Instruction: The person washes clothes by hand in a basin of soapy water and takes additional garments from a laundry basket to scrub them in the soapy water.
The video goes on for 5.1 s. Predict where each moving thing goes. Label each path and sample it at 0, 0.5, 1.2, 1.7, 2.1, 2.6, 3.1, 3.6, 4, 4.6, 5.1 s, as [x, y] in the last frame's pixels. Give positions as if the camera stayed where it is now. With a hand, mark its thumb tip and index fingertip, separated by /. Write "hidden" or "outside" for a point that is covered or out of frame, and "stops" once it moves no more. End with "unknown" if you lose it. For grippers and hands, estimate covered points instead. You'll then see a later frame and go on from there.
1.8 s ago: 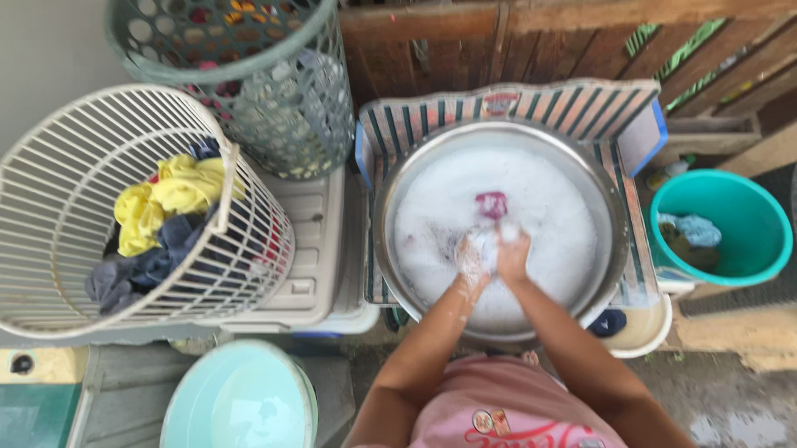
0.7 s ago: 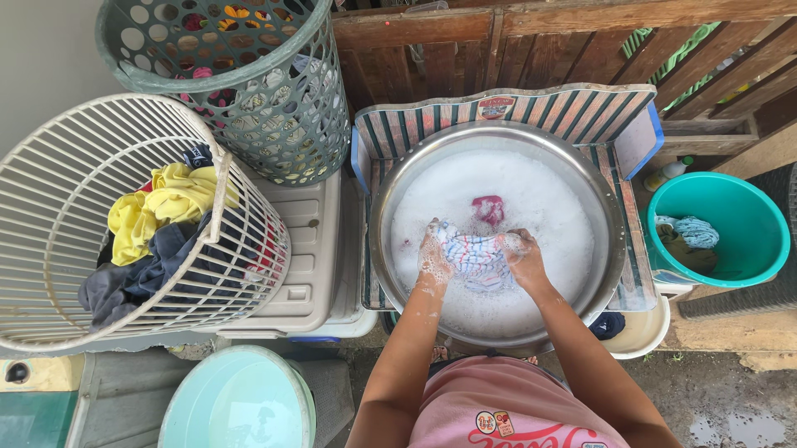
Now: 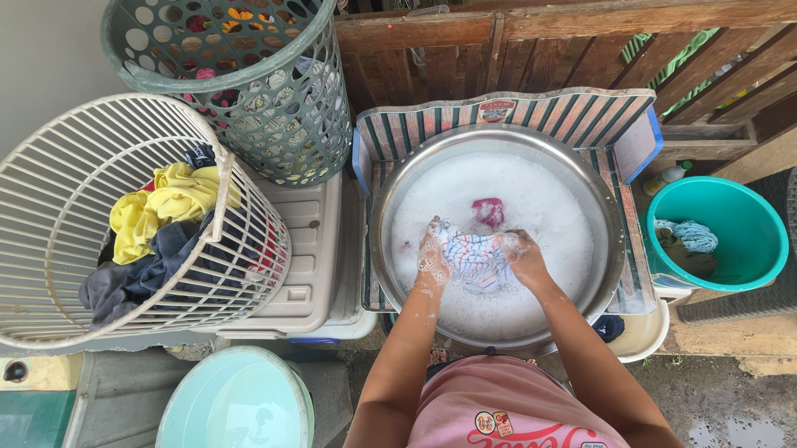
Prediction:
white patterned garment: [476, 256] [469, 256] [477, 240] [486, 248] [490, 247] [493, 255] [504, 235] [532, 246] [680, 217] [716, 204] [667, 221]
left hand: [435, 221]/[444, 217] [434, 222]/[443, 217] [466, 209]/[469, 218] [467, 226]/[484, 231] [471, 228]/[492, 224] [478, 231]/[502, 241] [505, 229]/[498, 217] [537, 224]/[523, 213] [619, 220]/[618, 214] [622, 218]/[627, 215] [491, 253]/[484, 232]
right hand: [499, 240]/[506, 237] [487, 254]/[499, 242] [467, 259]/[476, 234] [472, 250]/[480, 227] [482, 245]/[488, 237] [494, 251]/[494, 239] [524, 226]/[513, 215] [548, 237]/[538, 231] [737, 226]/[723, 203] [751, 202]/[780, 188] [541, 225]/[538, 214]

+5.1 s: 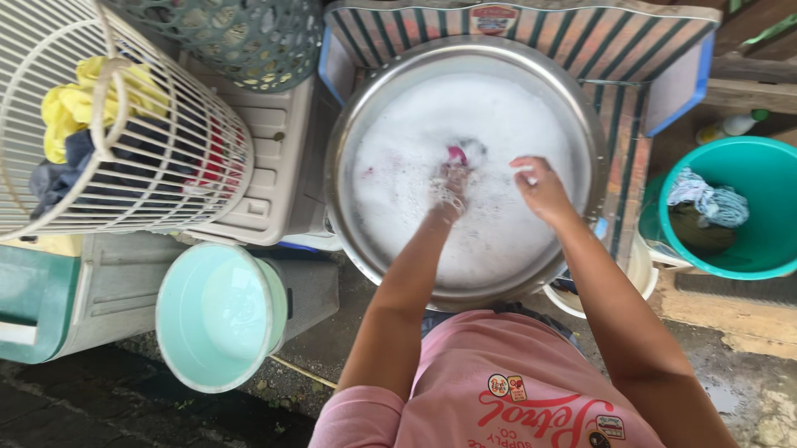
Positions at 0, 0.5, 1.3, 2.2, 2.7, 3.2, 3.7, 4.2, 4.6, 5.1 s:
magenta garment: [457, 156] [444, 180] [421, 184] [417, 196] [424, 214] [409, 165] [379, 160] [410, 190] [416, 203] [457, 216]
blue-gray garment: [472, 148] [466, 186] [516, 164] [487, 165] stops
left hand: [468, 192]/[467, 167] [428, 188]/[436, 166] [419, 187]/[411, 168] [377, 183]/[364, 159] [453, 199]/[459, 196] [392, 115]/[424, 115] [309, 134]/[333, 115] [327, 173]/[358, 160] [455, 168]/[468, 159] [465, 190]/[461, 177]
right hand: [519, 176]/[518, 162] [458, 203]/[476, 174] [530, 153]/[536, 140] [476, 180]/[486, 168] [427, 209]/[421, 167] [424, 245]/[407, 221] [454, 174]/[447, 165] [490, 123]/[487, 116] [396, 246]/[419, 184] [483, 198]/[480, 194]

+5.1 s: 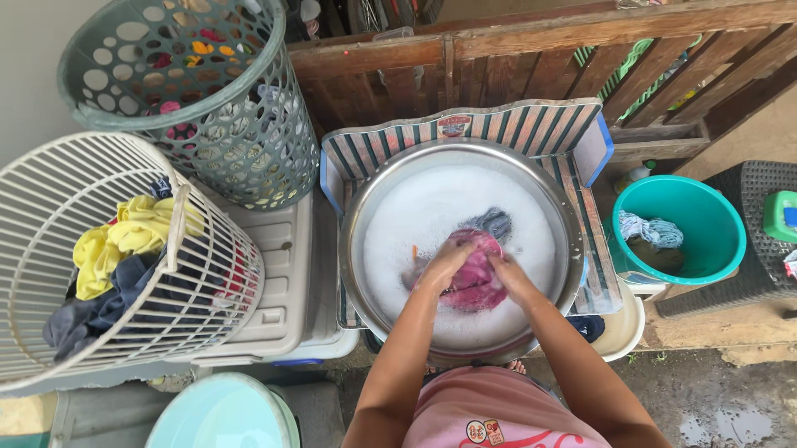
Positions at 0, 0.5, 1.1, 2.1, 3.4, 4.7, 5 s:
magenta garment: [473, 271] [465, 252] [438, 252] [443, 236] [485, 271] [449, 291] [435, 291]
left hand: [476, 245]/[466, 239] [468, 280]/[465, 268] [415, 232]/[428, 224] [365, 253]/[387, 230] [514, 269]/[511, 263] [434, 258]/[438, 253] [439, 262]/[450, 255]
right hand: [487, 254]/[481, 254] [485, 226]/[450, 210] [473, 275]/[466, 271] [512, 232]/[509, 213] [567, 265]/[577, 248] [466, 254]/[466, 256] [458, 249]/[446, 247]

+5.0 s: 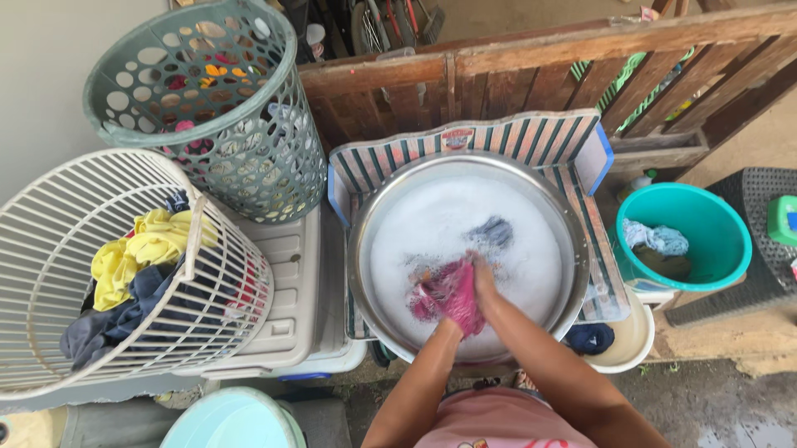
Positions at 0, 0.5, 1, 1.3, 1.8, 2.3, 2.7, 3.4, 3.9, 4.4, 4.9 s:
magenta garment: [452, 295] [442, 297] [437, 288] [434, 258] [437, 277] [458, 273] [429, 254] [431, 284] [449, 281] [462, 291] [449, 282]
left hand: [456, 266]/[467, 259] [441, 258]/[453, 248] [429, 251]/[442, 237] [406, 237]/[421, 219] [434, 248]/[438, 238] [453, 246]/[462, 234] [420, 234]/[427, 223] [433, 252]/[437, 243] [439, 246]/[450, 235] [455, 263]/[461, 259] [452, 249]/[454, 243]
right hand: [474, 253]/[462, 252] [451, 276]/[440, 275] [453, 271]/[448, 255] [474, 268]/[460, 258] [449, 266]/[440, 259] [488, 242]/[469, 240] [463, 249]/[452, 247] [428, 258]/[420, 251] [482, 252]/[474, 242] [477, 245]/[460, 245] [459, 260]/[458, 236]

